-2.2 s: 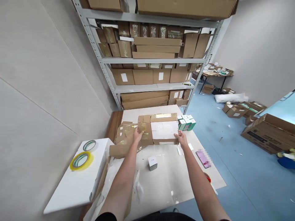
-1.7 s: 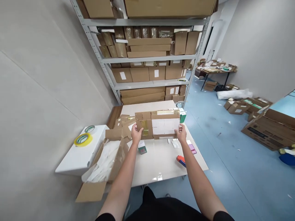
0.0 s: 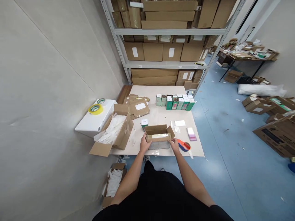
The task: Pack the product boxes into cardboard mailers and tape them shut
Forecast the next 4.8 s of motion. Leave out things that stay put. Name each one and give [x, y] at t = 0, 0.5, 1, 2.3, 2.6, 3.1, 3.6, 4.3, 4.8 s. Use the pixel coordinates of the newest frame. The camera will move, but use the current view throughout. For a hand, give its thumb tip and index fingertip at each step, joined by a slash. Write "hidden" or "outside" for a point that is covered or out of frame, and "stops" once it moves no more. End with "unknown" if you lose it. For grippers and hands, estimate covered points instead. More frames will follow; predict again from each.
orange and blue tape dispenser: [184, 145] [184, 145] [184, 145] [184, 145] [184, 145] [184, 145] [183, 143] [187, 141] [169, 133]
left hand: [151, 141]/[146, 133] [152, 142]/[152, 133] [156, 145]/[154, 144] [152, 139]/[153, 130] [156, 143]/[153, 136] [155, 142]/[152, 136] [155, 142]/[152, 135] [157, 141]/[153, 134] [158, 142]/[155, 134]
right hand: [169, 140]/[171, 140] [170, 140]/[172, 138] [173, 138]/[172, 138] [171, 142]/[176, 138] [170, 143]/[170, 137] [177, 137]/[179, 131] [181, 147]/[182, 145] [187, 146]/[187, 142] [169, 137]/[170, 136]

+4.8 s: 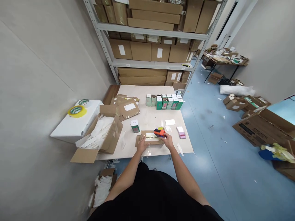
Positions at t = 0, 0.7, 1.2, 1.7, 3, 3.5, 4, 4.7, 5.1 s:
orange and blue tape dispenser: [160, 133] [158, 138] [158, 138] [156, 138] [155, 139] [155, 138] [156, 137] [153, 138] [153, 138]
left hand: [149, 143]/[146, 135] [147, 137]/[146, 130] [149, 129]/[150, 135] [151, 125]/[150, 128] [146, 124]/[146, 118] [142, 126]/[140, 122] [139, 133]/[138, 131] [138, 136]/[138, 136] [139, 138]/[139, 135]
right hand: [160, 137]/[161, 136] [156, 143]/[157, 140] [157, 144]/[157, 140] [156, 144]/[156, 141] [157, 144]/[156, 141] [157, 139]/[158, 141] [156, 138]/[160, 137] [153, 138]/[157, 137] [152, 138]/[157, 138]

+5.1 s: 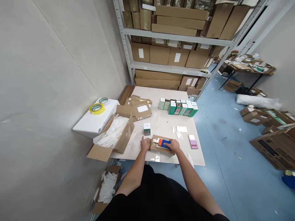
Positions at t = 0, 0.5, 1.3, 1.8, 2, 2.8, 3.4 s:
orange and blue tape dispenser: [164, 144] [165, 145] [185, 147] [189, 149] [182, 149] [186, 148] [186, 149]
left hand: [150, 142]/[150, 138] [156, 153]/[159, 136] [154, 151]/[158, 136] [154, 151]/[157, 136] [155, 152]/[158, 136] [155, 151]/[157, 135] [156, 141]/[151, 137]
right hand: [164, 144]/[168, 144] [165, 144]/[169, 145] [185, 147]/[190, 148] [190, 149]/[194, 149] [181, 148]/[185, 148] [179, 146]/[178, 147] [173, 145]/[172, 148]

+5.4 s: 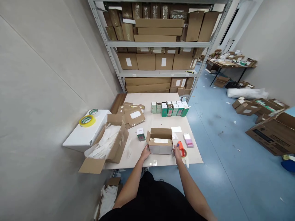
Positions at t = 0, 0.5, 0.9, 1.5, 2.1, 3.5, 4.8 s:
small brown cardboard mailer: [161, 142] [162, 146] [161, 146] [160, 149] [162, 150] [129, 169] [129, 166]
large white packing paper sheet: [103, 145] [103, 145] [103, 145] [103, 145] [103, 145] [103, 145] [100, 151]
left hand: [151, 151]/[150, 144] [154, 146]/[154, 142] [154, 148]/[153, 144] [152, 156]/[152, 150] [152, 158]/[154, 157] [121, 184]/[122, 182] [122, 180]/[122, 178]

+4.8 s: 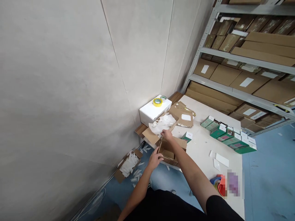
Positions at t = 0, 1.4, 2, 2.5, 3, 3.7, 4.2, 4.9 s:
small brown cardboard mailer: [171, 153] [171, 152] [188, 152] [206, 159] [207, 157] [204, 155] stops
green and white product box: [187, 137] [187, 137] [187, 137] [187, 137] [187, 137] [180, 133] [184, 130] [204, 156]
crumpled white packing paper: [164, 129] [153, 125] [189, 129] [202, 162] [204, 159] stops
large white packing paper sheet: [158, 126] [151, 130] stops
left hand: [162, 158]/[163, 158] [162, 158]/[163, 157] [176, 158]/[178, 157] [193, 162]/[194, 161] [193, 156]/[194, 152] [179, 131]/[177, 127] unknown
right hand: [162, 133]/[162, 134] [154, 124]/[153, 123] [194, 134]/[191, 132] [211, 163]/[210, 158] [207, 151]/[206, 147] [183, 133]/[180, 134] [191, 133]/[192, 133] [220, 162]/[225, 162]

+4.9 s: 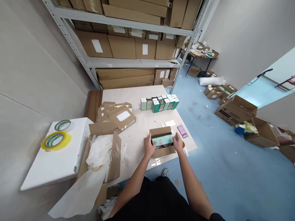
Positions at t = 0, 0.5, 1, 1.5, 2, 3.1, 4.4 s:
small brown cardboard mailer: [162, 142] [164, 140] [164, 148] [142, 157] [135, 156] [151, 147] [158, 148]
green and white product box: [163, 141] [161, 139] [159, 149] [141, 155] [154, 144] stops
small white packing paper scrap: hidden hidden hidden hidden [102, 155] [148, 136] [155, 143]
left hand: [154, 140]/[150, 133] [162, 151]/[158, 145] [162, 159]/[162, 159] [145, 169]/[145, 170] [136, 168]/[137, 169] [150, 158]/[151, 158] [154, 167]/[153, 154]
right hand: [173, 136]/[175, 131] [175, 137]/[174, 131] [170, 144]/[166, 139] [134, 150]/[129, 146] [104, 156]/[93, 155] [154, 139]/[153, 138] [173, 155]/[167, 148]

